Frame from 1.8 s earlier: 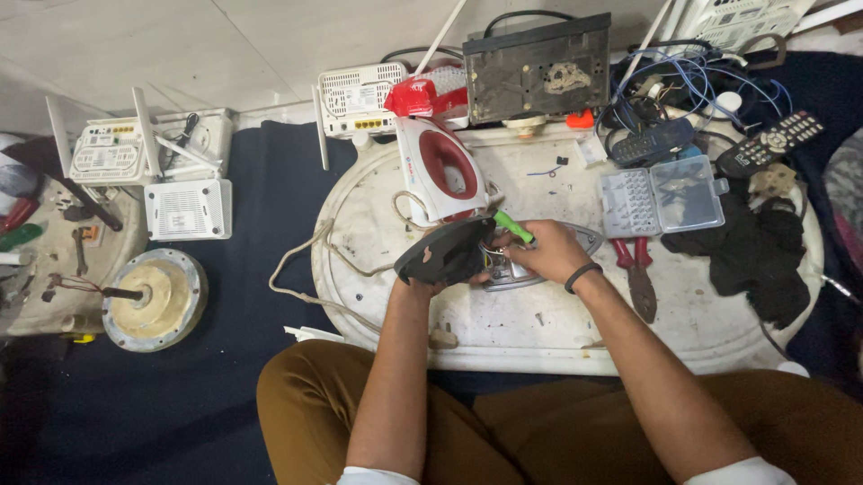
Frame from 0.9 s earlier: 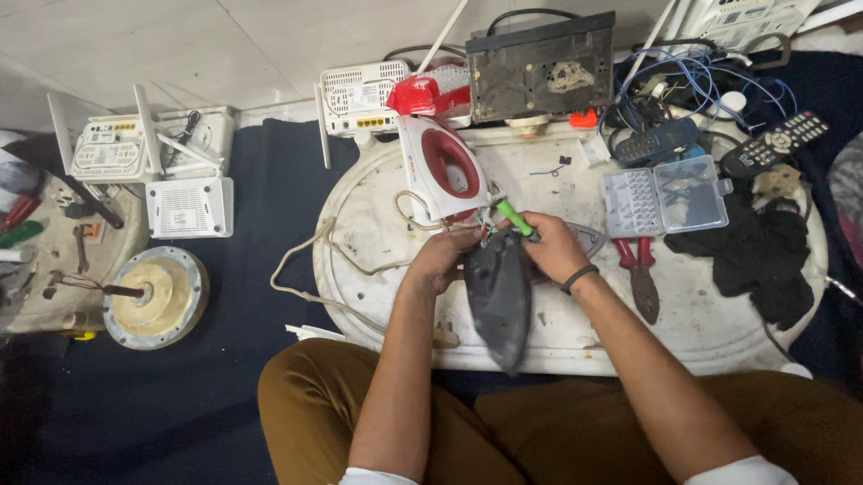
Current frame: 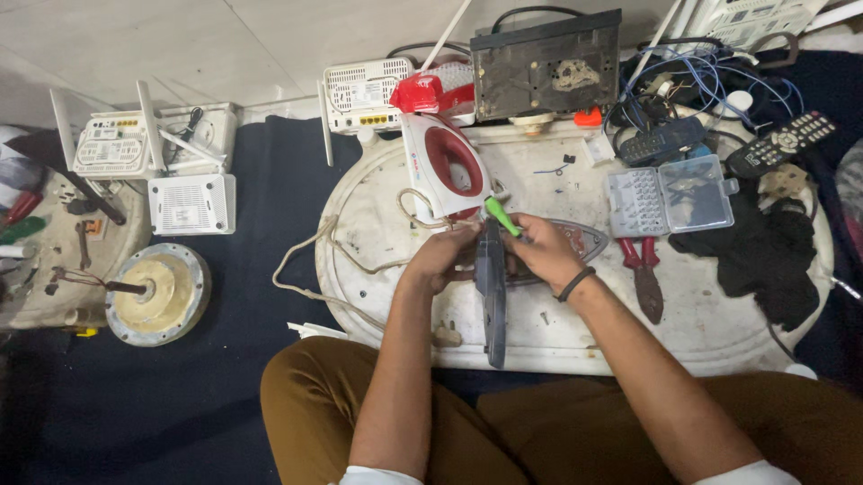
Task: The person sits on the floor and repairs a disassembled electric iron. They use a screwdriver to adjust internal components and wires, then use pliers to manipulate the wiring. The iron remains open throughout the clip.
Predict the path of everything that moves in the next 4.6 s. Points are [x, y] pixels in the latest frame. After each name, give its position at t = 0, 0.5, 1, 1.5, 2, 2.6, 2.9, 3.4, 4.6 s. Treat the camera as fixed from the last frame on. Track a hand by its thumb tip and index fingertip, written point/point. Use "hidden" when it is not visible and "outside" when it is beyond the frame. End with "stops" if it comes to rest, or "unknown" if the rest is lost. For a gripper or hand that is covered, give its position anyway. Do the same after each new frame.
green-handled screwdriver: [503, 218] [500, 218] [501, 229] [512, 220] [523, 213] [531, 223] [529, 219] [526, 221] [542, 216]
black plastic iron base cover: [492, 291] [456, 288] [453, 285] [459, 280] [487, 281] [490, 287] [496, 293] [507, 294] [497, 306]
left hand: [476, 222]/[489, 229] [477, 227]/[490, 234] [480, 224]/[494, 234] [494, 223]/[501, 240] [502, 218]/[504, 235] [502, 222]/[493, 233] [506, 231]/[486, 233] [506, 228]/[478, 236] [518, 239]/[517, 236]
right hand: [500, 237]/[493, 232] [497, 238]/[490, 232] [483, 254]/[506, 245] [506, 242]/[517, 243] [523, 235]/[528, 227] [534, 242]/[534, 232] [531, 240]/[529, 227] [525, 243]/[524, 231] [540, 235]/[543, 227]

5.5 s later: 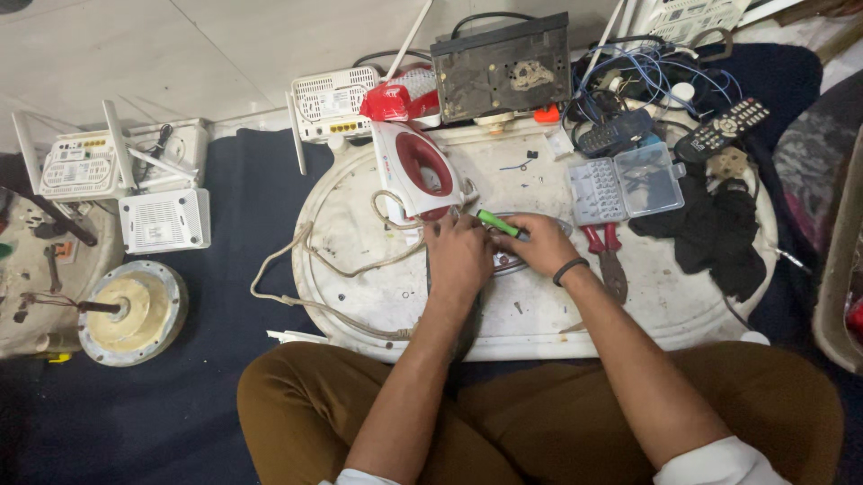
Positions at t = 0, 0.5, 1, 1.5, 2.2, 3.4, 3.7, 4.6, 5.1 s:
green-handled screwdriver: [500, 225] [503, 223] [501, 230] [501, 228] [503, 226] [498, 231] [500, 233] [505, 231] [537, 203]
right hand: [495, 240]/[496, 225] [497, 239]/[494, 228] [503, 249]/[508, 236] [501, 247]/[508, 236] [503, 242]/[505, 231] [503, 247]/[503, 231] [505, 248]/[503, 232] [505, 246]/[506, 238] [508, 219]/[506, 222]

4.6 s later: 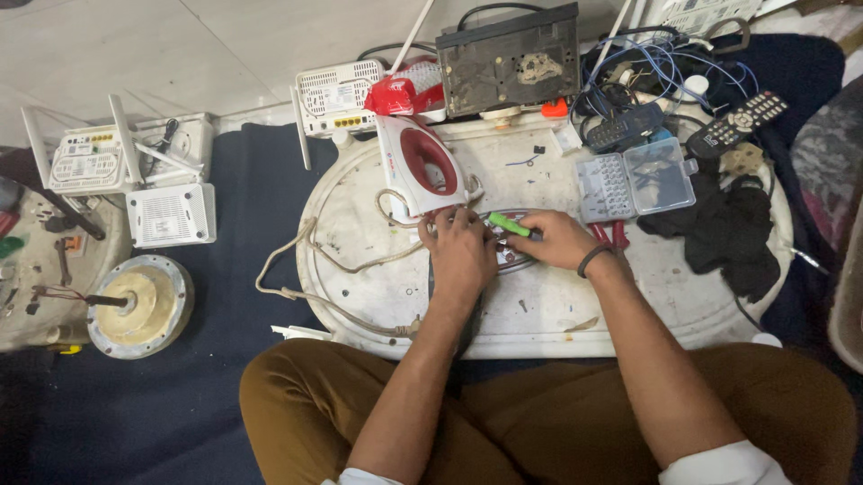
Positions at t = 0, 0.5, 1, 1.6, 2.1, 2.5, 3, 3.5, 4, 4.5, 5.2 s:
green-handled screwdriver: [511, 226] [544, 198] [544, 198] [541, 201] [533, 206] [538, 203] stops
right hand: [511, 242]/[513, 233] [515, 214]/[513, 217] [510, 224]/[513, 219] stops

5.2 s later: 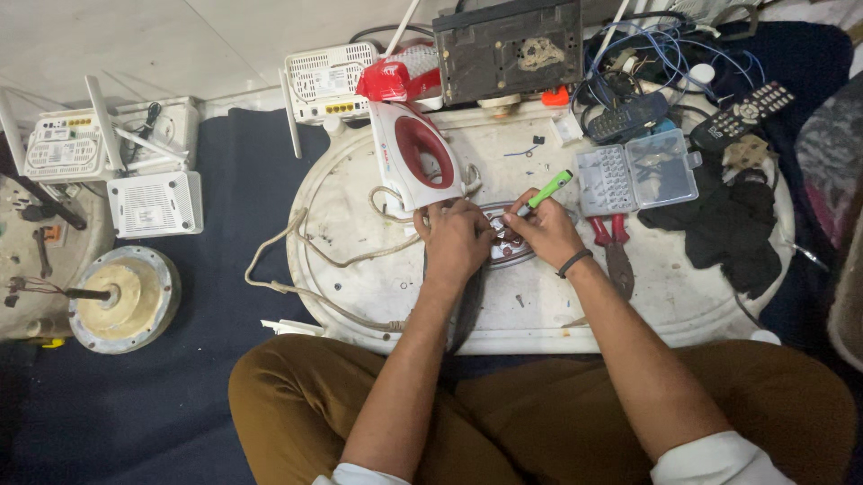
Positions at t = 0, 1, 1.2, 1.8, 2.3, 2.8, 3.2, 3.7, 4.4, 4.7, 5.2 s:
green-handled screwdriver: [545, 193] [547, 194] [546, 192] [543, 197] [542, 206] [542, 221] [541, 240] [544, 244] [549, 228] [554, 211] [555, 207]
right hand: [507, 219]/[512, 215] [508, 218]/[514, 214] [507, 219]/[513, 214] [506, 223]/[510, 218] [508, 228]/[509, 223] [508, 236]/[511, 231] [511, 242]/[511, 236] [513, 242]/[513, 237] [513, 236]/[516, 230] [513, 227]/[519, 221] [511, 224]/[517, 219]

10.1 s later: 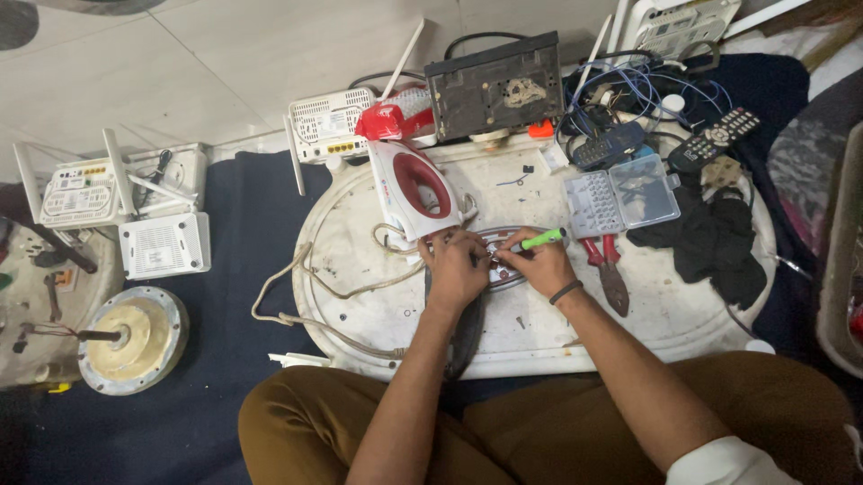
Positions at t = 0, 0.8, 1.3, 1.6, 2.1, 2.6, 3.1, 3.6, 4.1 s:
green-handled screwdriver: [538, 240] [541, 236] [547, 237] [543, 237] [543, 235] [542, 240] [541, 247] [537, 249] [558, 231]
left hand: [485, 260]/[485, 260] [486, 262]/[485, 262] [488, 260]/[486, 259] [489, 260]/[487, 258] [489, 260]/[487, 258] [487, 258]/[486, 257] [485, 259]/[484, 257] [482, 260]/[483, 257] [446, 253]/[447, 240]
right hand: [500, 255]/[506, 250] [501, 254]/[508, 251] [505, 252]/[512, 247] [503, 254]/[511, 248] [502, 253]/[509, 247] [500, 254]/[508, 249] [501, 257]/[509, 252] [499, 257]/[506, 251] [516, 247]/[520, 246]

